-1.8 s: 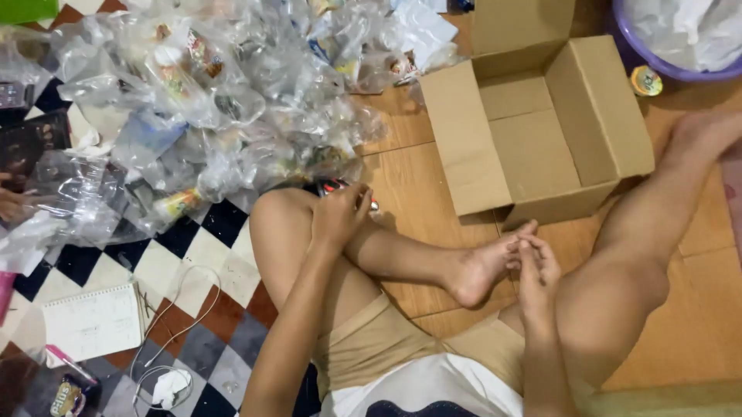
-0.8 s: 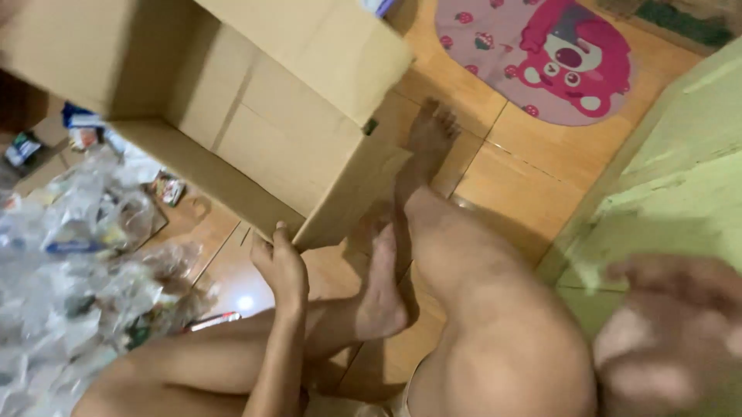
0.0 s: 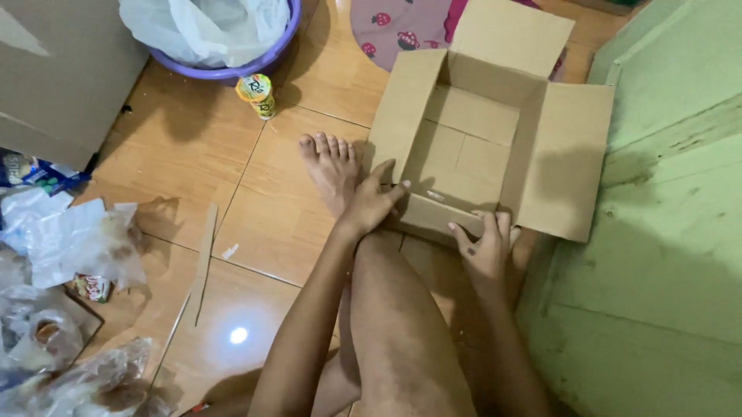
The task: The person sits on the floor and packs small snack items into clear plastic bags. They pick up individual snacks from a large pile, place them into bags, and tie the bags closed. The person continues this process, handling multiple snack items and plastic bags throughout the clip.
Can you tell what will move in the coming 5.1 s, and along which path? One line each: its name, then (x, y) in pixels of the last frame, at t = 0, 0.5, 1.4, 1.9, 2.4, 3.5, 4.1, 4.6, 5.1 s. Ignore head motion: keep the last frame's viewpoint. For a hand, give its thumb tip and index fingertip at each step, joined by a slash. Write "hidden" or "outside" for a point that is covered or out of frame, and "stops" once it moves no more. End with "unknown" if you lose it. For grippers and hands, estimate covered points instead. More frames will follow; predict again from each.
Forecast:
open cardboard box: (478, 141) (480, 131) (463, 64) (463, 64) hidden hidden hidden hidden hidden
clear bag with yellow drink cup: (116, 249) (116, 249) (116, 249) (116, 249) (116, 249) (116, 249) (116, 249) (124, 256) (133, 279)
left hand: (409, 186)/(396, 160) (392, 183)/(382, 158) outside outside outside outside outside (91, 303)/(41, 289) (106, 318)/(91, 308)
right hand: (452, 229)/(474, 217) (447, 225)/(469, 226) (375, 225)/(386, 196) (481, 404)/(482, 384) (71, 281)/(61, 276) outside outside (146, 258)/(136, 237) (120, 308)/(116, 266)

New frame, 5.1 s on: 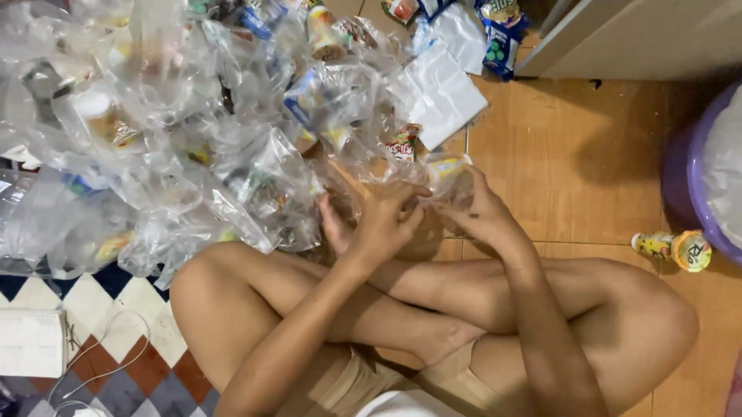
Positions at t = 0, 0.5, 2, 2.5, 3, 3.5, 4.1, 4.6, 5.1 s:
clear bag with yellow drink cup: (441, 180) (434, 187) (412, 206) (408, 201) (436, 215) (489, 195) (507, 163) (540, 159) (540, 159)
blue Pilus snack packet: (500, 52) (500, 52) (500, 52) (486, 74) (427, 214) (463, 210) (503, 172) hidden hidden
clear bag with cup and dark green packet: hidden hidden hidden hidden hidden (330, 181) (368, 201) (477, 181) (481, 158)
left hand: (422, 206)/(431, 191) (414, 205)/(403, 207) (377, 219)/(389, 216) (377, 233)/(396, 203) (382, 248)/(389, 197) (346, 211)/(347, 213) (349, 229)/(344, 229) (379, 129)/(378, 110) (210, 131)/(199, 107)
right hand: (430, 207)/(458, 167) (483, 227)/(477, 226) (463, 111)/(466, 116) (473, 79)/(487, 78) (431, 203)/(455, 183) (502, 190)/(595, 168) (532, 189)/(520, 160) (486, 179)/(475, 187) (470, 184)/(472, 173)

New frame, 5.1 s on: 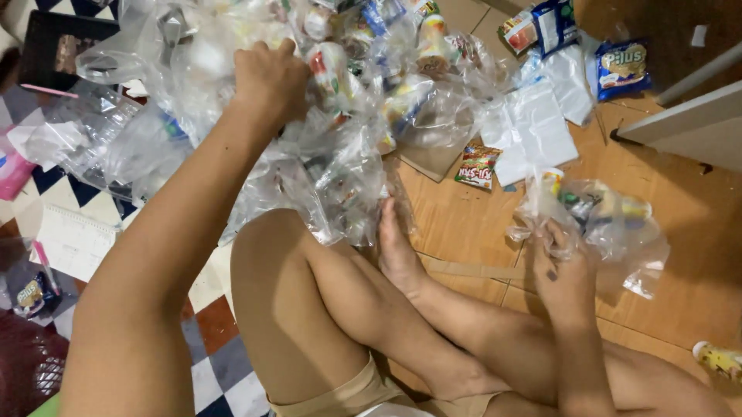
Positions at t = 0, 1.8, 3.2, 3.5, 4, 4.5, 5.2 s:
clear bag with orange-rimmed drink cup: hidden hidden (410, 278) (399, 273) (405, 288) (466, 333) (491, 322)
red and white snack packet: (477, 166) (477, 166) (476, 182) (482, 205) (455, 287) (492, 340) hidden
right hand: (541, 232)/(546, 220) (542, 244)/(541, 230) (470, 196)/(488, 176) (487, 212)/(489, 189) (468, 268)/(445, 252) (505, 337)/(496, 312) (488, 336)/(487, 337)

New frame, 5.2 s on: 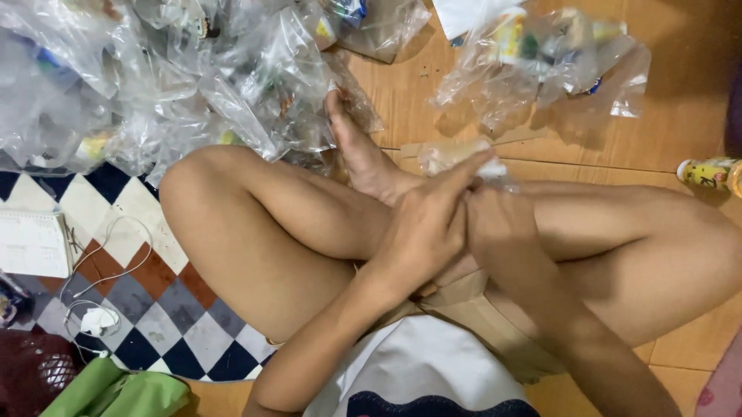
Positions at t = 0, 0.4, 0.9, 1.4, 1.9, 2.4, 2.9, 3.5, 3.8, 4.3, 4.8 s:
clear bag with orange-rimmed drink cup: (461, 164) (481, 149) (485, 143) (470, 125) outside (707, 30) (680, 47) stops
red and white snack packet: hidden hidden (472, 142) (471, 147) (637, 11) hidden hidden hidden hidden hidden hidden
clear bag with yellow cup and red packet: hidden hidden hidden hidden hidden outside outside outside (443, 53) (483, 103) (505, 116)
clear bag with yellow cup and blue packet: (354, 16) (354, 16) (354, 16) (354, 16) (354, 16) outside (312, 20) (332, 9) (332, 9) (369, 59) (483, 55)
left hand: (460, 201)/(487, 156) (444, 171)/(456, 150) (425, 129)/(448, 127) (399, 134)/(406, 140) (437, 160)/(443, 151) (408, 19)/outside (317, 81)/(327, 75) (406, 54)/(417, 4) (470, 133)/(490, 115) (354, 23)/(367, 15) (380, 22)/(383, 8)
right hand: (469, 204)/(469, 205) (484, 162)/(488, 149) (453, 167)/(465, 90) (525, 99)/(526, 102) outside outside (693, 60)/(671, 132) (582, 40)/(597, 5) (432, 128)/(424, 65) (502, 108)/(491, 71) (527, 76)/(546, 76)

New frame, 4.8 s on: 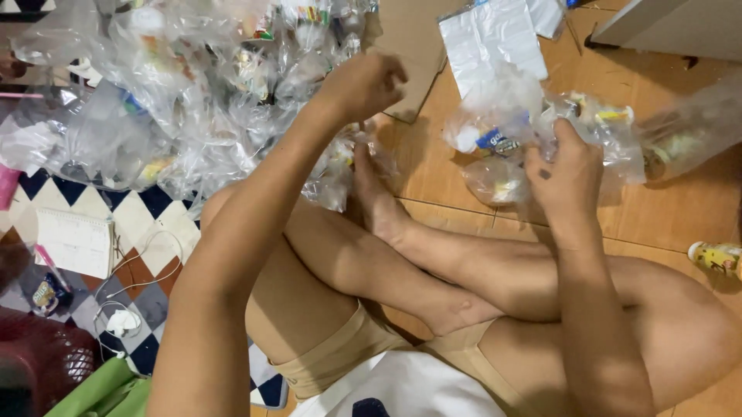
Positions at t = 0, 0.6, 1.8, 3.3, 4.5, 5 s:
clear bag with yellow cup and blue packet: (493, 125) (476, 134) stops
clear bag with Rio cup and snack: hidden (358, 124) (373, 116) (466, 217) (566, 256) (653, 90)
left hand: (402, 92)/(406, 80) (360, 42)/(355, 58) (347, 170)/(344, 162) (430, 220)/(400, 160) (653, 314)/(696, 263) (393, 236)/(403, 216)
right hand: (531, 148)/(549, 149) (515, 135)/(536, 153) (386, 130)/(390, 125) (482, 206)/(465, 188) (680, 225)/(681, 201) (709, 72)/(711, 75)

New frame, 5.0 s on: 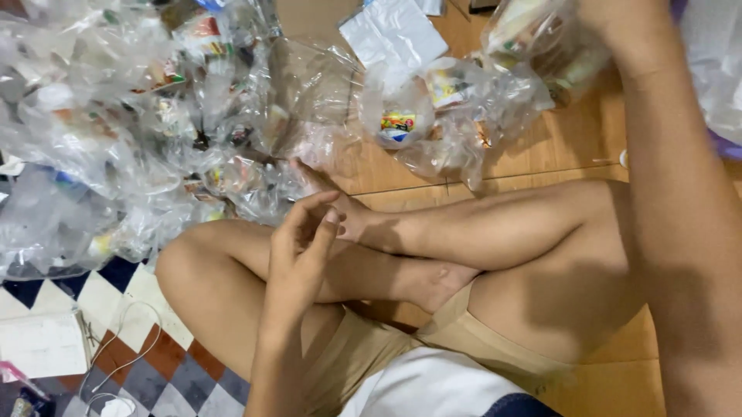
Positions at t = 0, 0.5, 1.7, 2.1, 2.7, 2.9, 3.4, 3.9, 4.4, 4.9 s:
clear bag with Rio cup and snack: (536, 35) hidden (515, 24) stops
clear bag with cup and dark snack packet: (238, 180) (264, 190) (431, 127) (578, 136) (560, 140) (555, 141) (555, 141) (555, 141) (555, 141) hidden
clear bag with small dark and white snack: hidden hidden (252, 208) (252, 208) (271, 199) (271, 178) (228, 212) (324, 171) (337, 138) hidden
empty clear plastic bag: (315, 93) (315, 93) (315, 93) (315, 93) (315, 93) (315, 93) (315, 93) (308, 90) (350, 123) (383, 105)
left hand: (331, 214)/(336, 194) (249, 196)/(253, 195) (376, 81)/(379, 62) (576, 47)/(591, 47) (313, 220)/(291, 217) (281, 196)/(278, 198) (211, 227)/(212, 233) (249, 105)/(253, 120) (366, 169)/(365, 170) (214, 158)/(224, 129)

